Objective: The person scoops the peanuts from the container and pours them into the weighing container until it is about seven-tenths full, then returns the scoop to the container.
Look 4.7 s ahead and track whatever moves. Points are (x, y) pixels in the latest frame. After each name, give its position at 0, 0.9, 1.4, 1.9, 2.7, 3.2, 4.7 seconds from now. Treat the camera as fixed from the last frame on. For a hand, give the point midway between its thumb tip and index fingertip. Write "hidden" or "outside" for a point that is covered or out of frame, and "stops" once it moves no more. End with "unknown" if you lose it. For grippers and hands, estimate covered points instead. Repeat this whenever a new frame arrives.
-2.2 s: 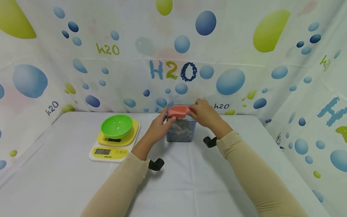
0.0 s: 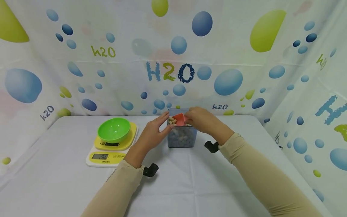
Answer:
pink plastic scoop: (181, 119) (182, 118) (182, 116) (183, 116) (189, 115) (188, 111) (143, 113)
scoopful of peanuts: (172, 121) (173, 119) (174, 117) (174, 116) (179, 114) (179, 110) (134, 114)
right hand: (180, 123) (183, 118) (186, 117) (186, 116) (192, 115) (191, 113) (147, 114)

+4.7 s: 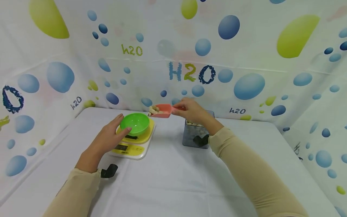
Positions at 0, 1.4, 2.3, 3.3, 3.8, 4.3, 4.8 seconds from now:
pink plastic scoop: (164, 110) (150, 117) (154, 114) (203, 106) (210, 116) (207, 121) (203, 122)
scoopful of peanuts: (155, 110) (140, 126) stops
right hand: (167, 111) (151, 118) (156, 112) (207, 108) (213, 117) (209, 123) (205, 125)

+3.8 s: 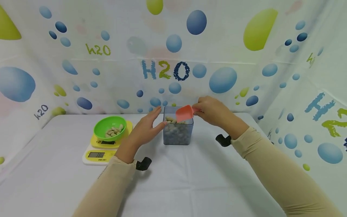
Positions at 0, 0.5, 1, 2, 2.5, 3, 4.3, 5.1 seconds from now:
pink plastic scoop: (186, 113) (184, 118) (181, 120) (176, 116) (177, 115) (179, 114) (177, 108) (141, 111)
scoopful of peanuts: hidden hidden hidden (170, 118) (170, 116) (172, 115) (169, 108) (133, 112)
right hand: (189, 114) (186, 120) (183, 123) (177, 116) (179, 115) (182, 114) (180, 108) (145, 111)

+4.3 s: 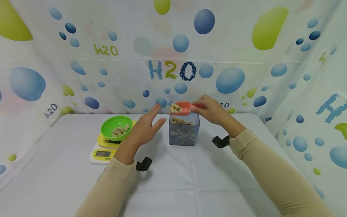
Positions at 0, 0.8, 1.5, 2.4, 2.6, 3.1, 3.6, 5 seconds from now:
pink plastic scoop: (183, 108) (148, 111) (130, 118) (123, 122) (125, 120) (131, 118) (137, 117) (190, 107)
scoopful of peanuts: (176, 108) (140, 112) (123, 120) (117, 128) stops
left hand: (159, 112) (114, 118) (106, 126) unknown
right hand: (186, 108) (152, 111) (133, 118) (126, 119) (128, 117) (134, 115) (139, 116) (193, 107)

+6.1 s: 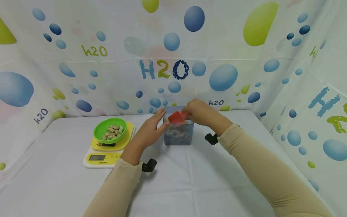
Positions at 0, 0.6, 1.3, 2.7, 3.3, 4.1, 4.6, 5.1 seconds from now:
pink plastic scoop: (177, 117) (175, 117) (175, 116) (179, 115) (181, 114) (165, 107) (143, 111) (129, 118)
scoopful of peanuts: hidden hidden (169, 117) (171, 115) (173, 114) (157, 107) (134, 112) (121, 119)
left hand: (164, 116) (164, 116) (163, 115) (163, 115) (163, 115) (134, 113) (112, 120) (100, 127)
right hand: (179, 117) (176, 119) (175, 115) (181, 114) (184, 112) (169, 105) (147, 111) (133, 117)

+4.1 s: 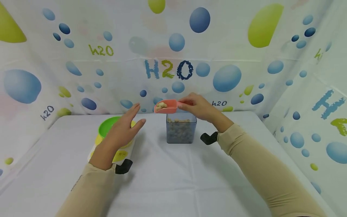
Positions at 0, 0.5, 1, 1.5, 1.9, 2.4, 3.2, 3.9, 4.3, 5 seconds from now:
pink plastic scoop: (169, 106) (147, 110) (133, 117) (131, 120) (130, 120) (128, 123) (132, 119) (158, 105) (180, 102) (186, 115)
scoopful of peanuts: (161, 106) (139, 111) (126, 117) (125, 122) (126, 122) (121, 127) (118, 129) stops
left hand: (139, 112) (117, 118) (105, 125) (104, 128) unknown
right hand: (173, 105) (151, 110) (137, 116) (132, 121) (130, 120) (130, 119) (136, 116) (161, 108) (182, 104) (188, 114)

